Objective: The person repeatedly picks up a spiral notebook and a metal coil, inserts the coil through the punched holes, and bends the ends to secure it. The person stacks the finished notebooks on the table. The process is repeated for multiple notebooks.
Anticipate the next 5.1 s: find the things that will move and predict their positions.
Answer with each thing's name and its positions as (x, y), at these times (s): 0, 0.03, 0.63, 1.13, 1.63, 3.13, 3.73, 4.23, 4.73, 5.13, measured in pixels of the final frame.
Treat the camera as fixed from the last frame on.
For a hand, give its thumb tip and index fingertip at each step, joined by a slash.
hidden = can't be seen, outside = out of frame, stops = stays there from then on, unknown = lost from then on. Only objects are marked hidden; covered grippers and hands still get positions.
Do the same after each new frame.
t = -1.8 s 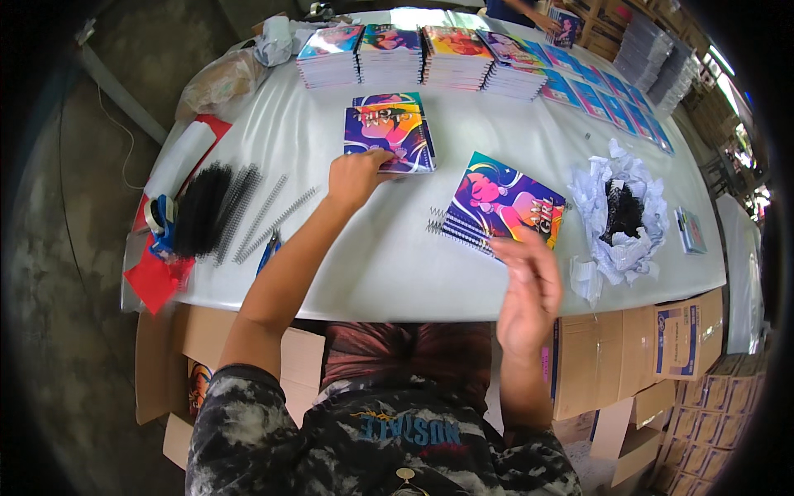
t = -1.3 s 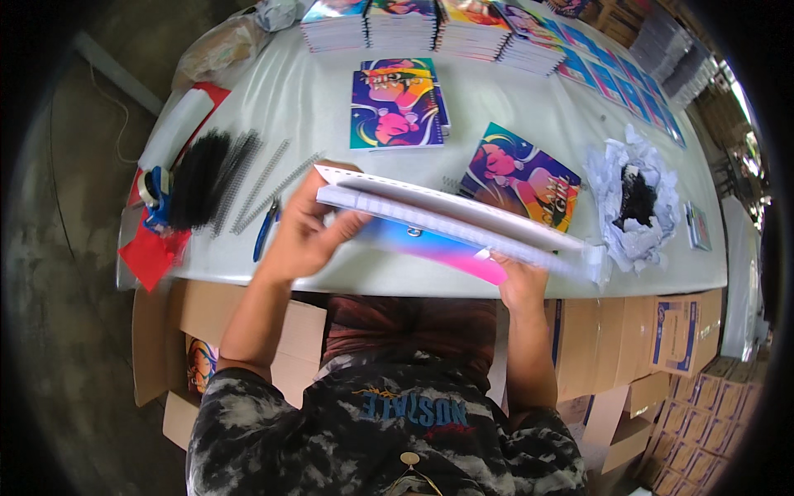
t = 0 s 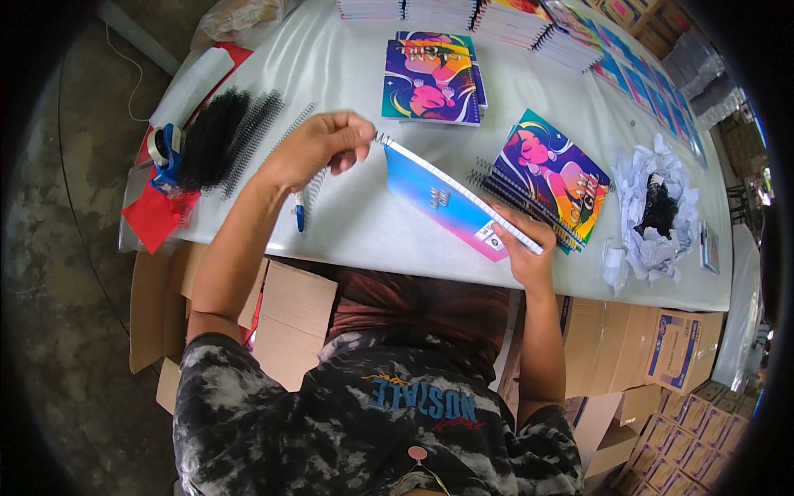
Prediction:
colorful Glam Girl notebook: (447, 202) (449, 204) (452, 215) (449, 217) (446, 234) (437, 238) (421, 214) (402, 199) (450, 278) (446, 270)
black metal spiral coil: (323, 171) (318, 164) (327, 145) (332, 138) (360, 154) (372, 170) (387, 177) (405, 181) (512, 248) (508, 255)
left hand: (371, 128)/(365, 146) (376, 130)/(370, 142) (397, 159)/(396, 142) (383, 165)/(393, 142) (397, 256)/(398, 180) (431, 271)/(409, 203) (432, 316)/(447, 260) (447, 305)/(452, 234) (431, 229)/(437, 211) (442, 213)/(454, 207)
right hand: (495, 226)/(493, 207) (497, 228)/(495, 208) (493, 244)/(487, 220) (487, 248)/(486, 224) (475, 261)/(475, 239) (447, 256)/(450, 228) (439, 249)/(444, 218) (435, 254)/(440, 215) (450, 233)/(461, 205) (463, 225)/(469, 215)

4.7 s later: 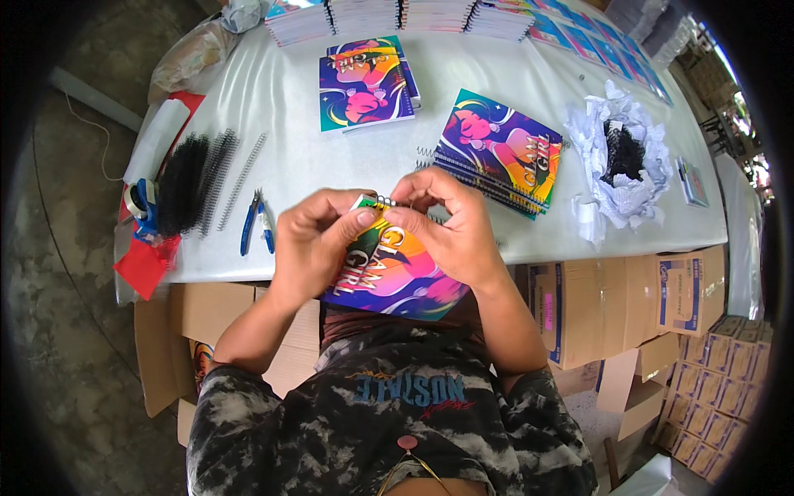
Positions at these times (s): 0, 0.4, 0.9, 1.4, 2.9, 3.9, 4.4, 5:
colorful Glam Girl notebook: (397, 264) (401, 259) (424, 249) (509, 134) (505, 146) (498, 145) stops
colorful Glam Girl notebook: (363, 89) (363, 89) (363, 89) (363, 89) (363, 89) (364, 85) (393, 208) (393, 199)
black metal spiral coil: (440, 221) (454, 230) (475, 237) (520, 100) (519, 114) (514, 109) stops
black metal spiral coil: (241, 181) (241, 181) (241, 181) (241, 181) (241, 181) (241, 181) (241, 181) (264, 186)
left hand: (369, 222)/(374, 205) (386, 206)/(398, 199) (411, 219)/(414, 212) (457, 119)/(442, 112) (445, 144)/(432, 128) (384, 123)/(385, 83) (343, 213)/(339, 189) (287, 154)/(291, 166)
right hand: (387, 222)/(392, 194) (408, 213)/(413, 202) (432, 224)/(440, 206) (551, 183)/(552, 172) (525, 198)/(557, 192) (516, 215)/(573, 204) (432, 217)/(436, 198) (438, 211)/(435, 191)

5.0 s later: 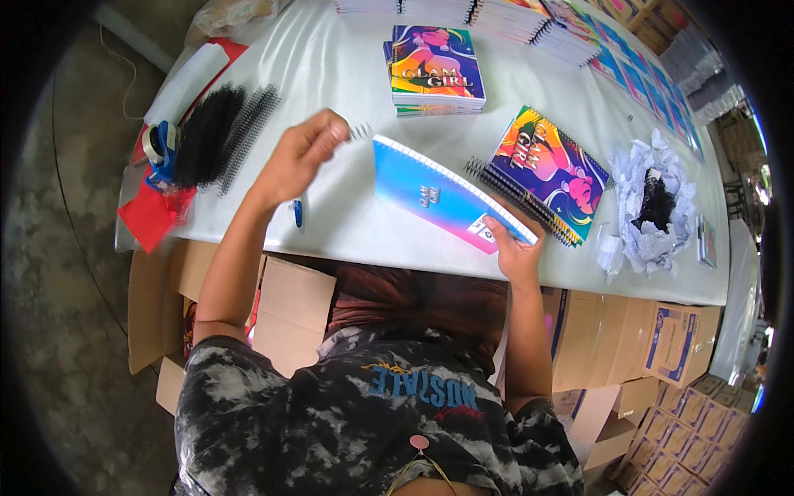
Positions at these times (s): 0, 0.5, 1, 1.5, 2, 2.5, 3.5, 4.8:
colorful Glam Girl notebook: (443, 198) (445, 198) (442, 204) (442, 207) (430, 216) (434, 221) (448, 211) (379, 249)
black metal spiral coil: (310, 155) (323, 159) (330, 127) (333, 131) (360, 137) (340, 142) (336, 137) (292, 204)
left hand: (345, 127)/(342, 140) (368, 136)/(361, 160) (373, 151)/(373, 135) (367, 158)/(375, 138) (393, 226)/(392, 158) (386, 178)/(366, 101) (378, 125)/(362, 144) (389, 122)/(387, 106)
right hand: (486, 222)/(487, 201) (487, 221)/(488, 199) (485, 225)/(481, 205) (475, 237)/(472, 212) (467, 244)/(467, 220) (471, 245)/(469, 221) (492, 232)/(488, 214) (423, 269)/(409, 253)

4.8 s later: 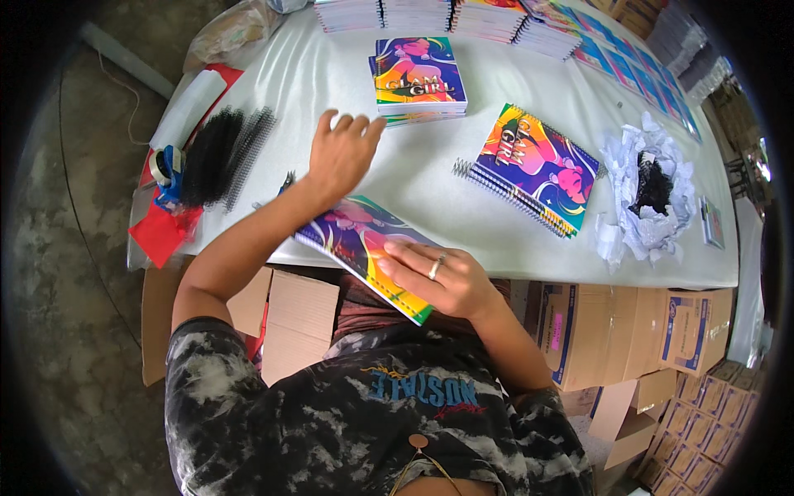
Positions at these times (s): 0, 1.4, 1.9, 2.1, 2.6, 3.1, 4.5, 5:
colorful Glam Girl notebook: (368, 252) (412, 238) (429, 245) (414, 247) (407, 233) (390, 199) (420, 248) (576, 137)
black metal spiral coil: (288, 216) (307, 172) (338, 174) (330, 185) (349, 186) (380, 175) (468, 232) (543, 157)
left hand: (373, 132)/(371, 117) (360, 219)/(299, 131) (394, 295)/(398, 233) (394, 267)/(369, 189) (409, 293)/(383, 212) (434, 301)/(433, 224) (403, 212)/(411, 200) (498, 124)/(487, 116)
right hand: (413, 268)/(396, 253) (439, 255)/(435, 232) (443, 251)/(436, 232) (435, 252)/(428, 232) (425, 252)/(424, 222) (428, 247)/(427, 214) (424, 226)/(437, 211) (598, 203)/(622, 200)

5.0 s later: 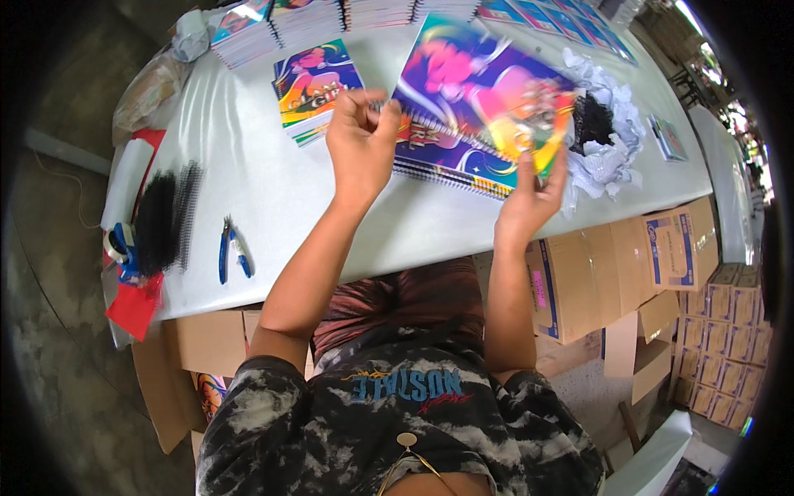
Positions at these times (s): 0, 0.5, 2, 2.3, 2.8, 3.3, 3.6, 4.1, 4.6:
colorful Glam Girl notebook: (484, 97) (459, 136) stops
colorful Glam Girl notebook: (316, 83) (316, 83) (322, 80) (309, 77) (309, 78) (315, 84) (289, 110) (330, 236) (351, 226)
black metal spiral coil: (453, 129) (446, 174) (440, 170) stops
left hand: (396, 111)/(385, 107) (388, 136)/(381, 133) (319, 112)/(326, 93) (318, 105)/(317, 94) (324, 105)/(324, 92) (335, 116)/(324, 92) (268, 137)/(190, 115) (278, 242)/(264, 240) (315, 243)/(308, 223)
right hand: (527, 157)/(554, 145) (493, 180)/(515, 164) (517, 191)/(537, 176) (416, 122)/(419, 104) (343, 81)/(353, 84) (350, 68)/(352, 70) (366, 105)/(356, 91) (425, 221)/(403, 201) (388, 240)/(396, 216)

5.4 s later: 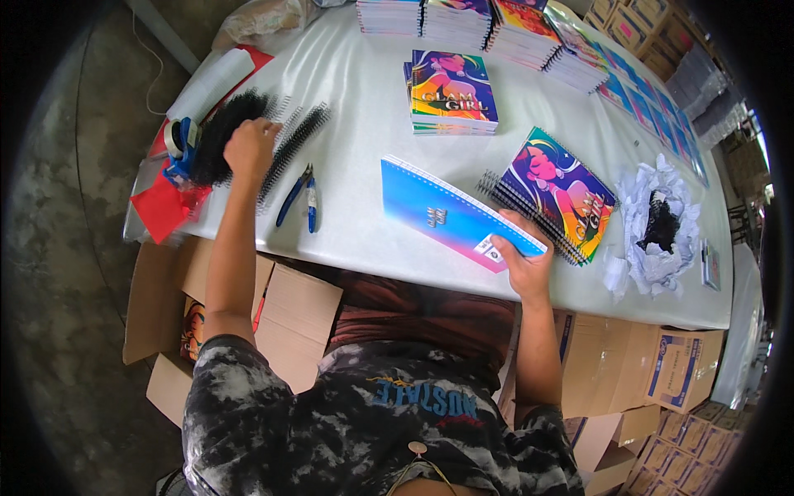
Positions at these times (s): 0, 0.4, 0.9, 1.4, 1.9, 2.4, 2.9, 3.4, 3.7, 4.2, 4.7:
colorful Glam Girl notebook: (453, 219) (458, 210) (456, 214) (456, 213) (460, 220) (455, 230) (435, 251) (453, 260) (456, 259) (452, 251) (451, 252)
black metal spiral coil: (263, 130) (345, 175) (347, 203) (341, 168) (348, 146) (354, 147) (334, 162) (362, 162) (379, 183) (389, 176) (409, 186)
left hand: (278, 125)/(268, 126) (375, 157)/(371, 170) (399, 188)/(402, 155) (385, 145)/(379, 164) (395, 163)/(404, 143) (385, 183)/(395, 164) (400, 233)/(359, 137) (398, 263)/(364, 178) (408, 288)/(400, 212) (418, 291)/(416, 217) (457, 272)/(458, 195)
right hand: (495, 239)/(501, 214) (498, 231)/(504, 207) (496, 234)/(499, 212) (496, 236)/(496, 214) (492, 246)/(489, 223) (487, 255)/(487, 231) (467, 272)/(470, 248) (466, 273)/(469, 250) (464, 277)/(469, 255) (463, 267)/(467, 243) (464, 260)/(463, 229)

